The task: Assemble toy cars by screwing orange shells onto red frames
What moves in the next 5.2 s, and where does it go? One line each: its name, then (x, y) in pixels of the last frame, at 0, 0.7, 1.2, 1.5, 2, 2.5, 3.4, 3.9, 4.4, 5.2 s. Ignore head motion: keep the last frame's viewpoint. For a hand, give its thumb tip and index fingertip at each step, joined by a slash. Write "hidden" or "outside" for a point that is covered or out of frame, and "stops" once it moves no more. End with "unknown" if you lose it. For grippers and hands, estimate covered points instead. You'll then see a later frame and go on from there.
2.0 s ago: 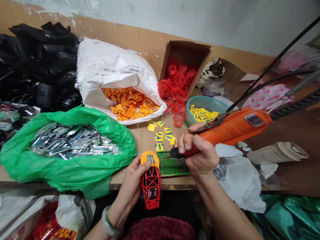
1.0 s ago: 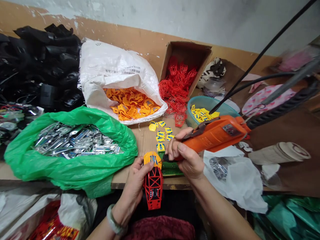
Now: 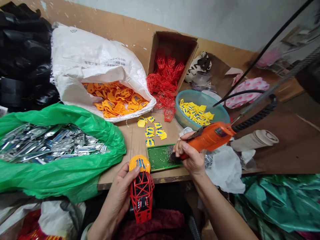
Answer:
toy car with red frame and orange shell: (142, 189) (144, 189) (148, 185) (147, 190) (148, 191) (147, 192) (141, 196) (140, 193) (140, 190) (142, 191)
orange electric screwdriver: (206, 140) (202, 141) (228, 131) (210, 130) (201, 136) (194, 140) (209, 136) (205, 142) (200, 144) (195, 111)
left hand: (142, 166)/(141, 162) (145, 168)/(145, 164) (145, 165)/(145, 161) (144, 171)/(146, 164) (144, 173)/(146, 165) (144, 173)/(147, 167) (144, 181)/(144, 170) (141, 178)/(142, 170) stops
right hand: (182, 143)/(184, 138) (179, 145)/(179, 140) (192, 138)/(190, 130) (175, 138)/(175, 127) (170, 145)/(168, 137) (166, 150)/(163, 143) (180, 141)/(180, 136) (180, 147)/(180, 142) (178, 150)/(177, 145) (173, 118)/(174, 114)

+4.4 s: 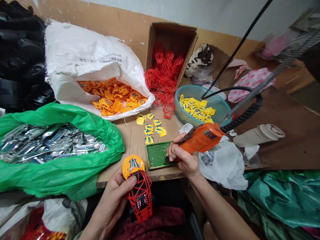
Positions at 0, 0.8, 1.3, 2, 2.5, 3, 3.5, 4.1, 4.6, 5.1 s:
toy car with red frame and orange shell: (138, 188) (140, 189) (138, 181) (147, 175) (154, 188) (160, 187) (160, 186) (147, 182) (145, 183) (141, 183)
orange electric screwdriver: (198, 141) (191, 107) (190, 85) stops
chrome side trim piece: hidden hidden hidden hidden hidden (208, 152) (188, 161) (155, 173) (156, 180) (150, 183)
left hand: (139, 175)/(139, 165) (139, 175)/(140, 167) (135, 176)/(135, 157) (151, 176)/(147, 159) (157, 182)/(155, 170) (164, 181)/(161, 170) (163, 180)/(161, 173) (141, 172)/(144, 162) (147, 180)/(143, 167) (148, 183)/(141, 174)
right hand: (176, 147)/(175, 142) (170, 114)/(171, 110) (189, 127)/(196, 117) (152, 187)/(154, 163) (208, 154)/(205, 148) (208, 151)/(206, 150) (195, 160)/(193, 161) (160, 179)/(158, 178) (162, 187)/(158, 187) (156, 192)/(149, 195)

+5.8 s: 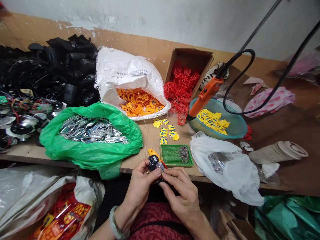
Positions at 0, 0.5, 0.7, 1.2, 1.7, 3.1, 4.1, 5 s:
toy car with red frame and orange shell: (157, 168) (156, 169) (149, 168) (127, 185) (115, 184) (128, 174) (125, 173) (135, 164)
chrome side trim piece: (161, 169) (159, 173) (153, 171) (122, 189) (107, 190) (117, 181) (117, 180) hidden
chrome side trim piece: hidden hidden hidden hidden (112, 137) (137, 162) (134, 164) (143, 162)
left hand: (163, 168)/(156, 166) (160, 166)/(156, 161) (155, 168)/(151, 160) (121, 184)/(127, 169) (106, 179)/(112, 166) (120, 173)/(118, 165) (118, 172)/(120, 160) (128, 167)/(124, 165)
right hand: (164, 180)/(161, 176) (161, 176)/(157, 165) (155, 178)/(151, 167) (119, 139)/(116, 138) (111, 140)/(111, 141) (144, 163)/(133, 160) (135, 168)/(128, 164) (143, 170)/(142, 160)

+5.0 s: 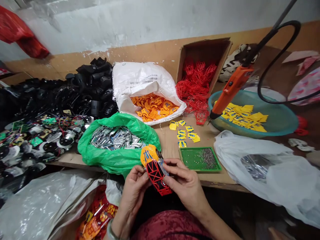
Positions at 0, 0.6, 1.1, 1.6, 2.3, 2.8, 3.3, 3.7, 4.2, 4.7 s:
toy car with red frame and orange shell: (155, 170) (162, 165) (165, 169) (175, 176) (179, 174) (178, 173) (178, 173) stops
orange electric screwdriver: (230, 91) (230, 91) (230, 91) (228, 91) (240, 115) (210, 121) (206, 123) (206, 125) (206, 126) hidden
chrome side trim piece: (163, 168) (162, 167) (162, 168) (173, 174) (179, 175) (177, 171) (178, 173) stops
left hand: (149, 172)/(145, 170) (165, 169)/(163, 161) (168, 168)/(166, 163) (178, 171)/(180, 171) (183, 169)/(182, 170) (183, 170)/(180, 171) (183, 171)/(180, 170) (182, 170)/(179, 171) (182, 171)/(179, 172) (185, 172)/(181, 172)
right hand: (164, 177)/(161, 166) (168, 176)/(160, 168) (170, 180)/(170, 158) (211, 103)/(220, 94) (203, 127)/(201, 123) (184, 135)/(182, 133) (182, 138)/(181, 132) (180, 140)/(180, 135) (180, 141)/(181, 137) unknown

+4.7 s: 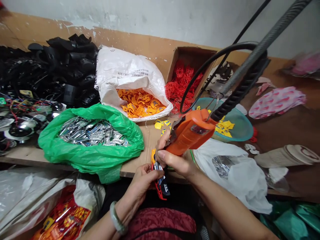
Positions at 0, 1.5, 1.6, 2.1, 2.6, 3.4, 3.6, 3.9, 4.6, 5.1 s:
toy car with red frame and orange shell: (159, 175) (160, 167) (160, 167) (161, 165) (160, 166) (160, 166) (161, 166) (158, 166) (148, 162) (149, 160)
orange electric screwdriver: hidden (216, 142) (215, 142) (250, 134) (224, 137) (222, 141) (216, 146) (242, 131) (222, 137) (217, 138)
chrome side trim piece: (159, 173) (158, 164) (158, 164) (160, 164) (160, 164) (160, 164) (160, 164) (158, 165) hidden hidden
left hand: (166, 171)/(161, 171) (163, 165)/(160, 159) (164, 165)/(160, 159) (165, 163)/(160, 159) (165, 164)/(159, 160) (166, 165)/(159, 160) (167, 166)/(159, 161) (164, 164)/(157, 157) (146, 170)/(148, 160) (145, 167)/(150, 163)

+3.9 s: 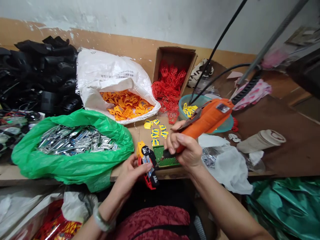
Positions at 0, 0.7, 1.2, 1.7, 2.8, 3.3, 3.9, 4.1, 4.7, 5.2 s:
toy car with red frame and orange shell: (147, 165) (138, 164) (139, 161) (138, 160) (137, 160) (137, 160) (137, 160) (137, 159) (135, 160) (134, 160)
orange electric screwdriver: (204, 123) (198, 131) (195, 132) (195, 133) (168, 122) (165, 122) (163, 122) (171, 121) (168, 126) (170, 125)
chrome side trim piece: hidden (136, 158) (139, 162) (139, 160) (138, 161) (138, 161) (138, 161) (138, 160) (134, 164) (134, 163)
left hand: (153, 163)/(146, 157) (137, 172)/(138, 161) (135, 168)/(139, 164) (136, 165)/(139, 164) (135, 166)/(138, 165) (135, 165)/(139, 165) (136, 164)/(139, 165) (136, 162)/(137, 165) stops
right hand: (174, 136)/(173, 130) (179, 136)/(180, 132) (177, 137)/(178, 134) (177, 137)/(178, 134) (148, 133)/(148, 127) (142, 136)/(143, 130) (142, 135)/(142, 130) (148, 133)/(147, 127) (143, 138)/(144, 132) (143, 138)/(143, 132)

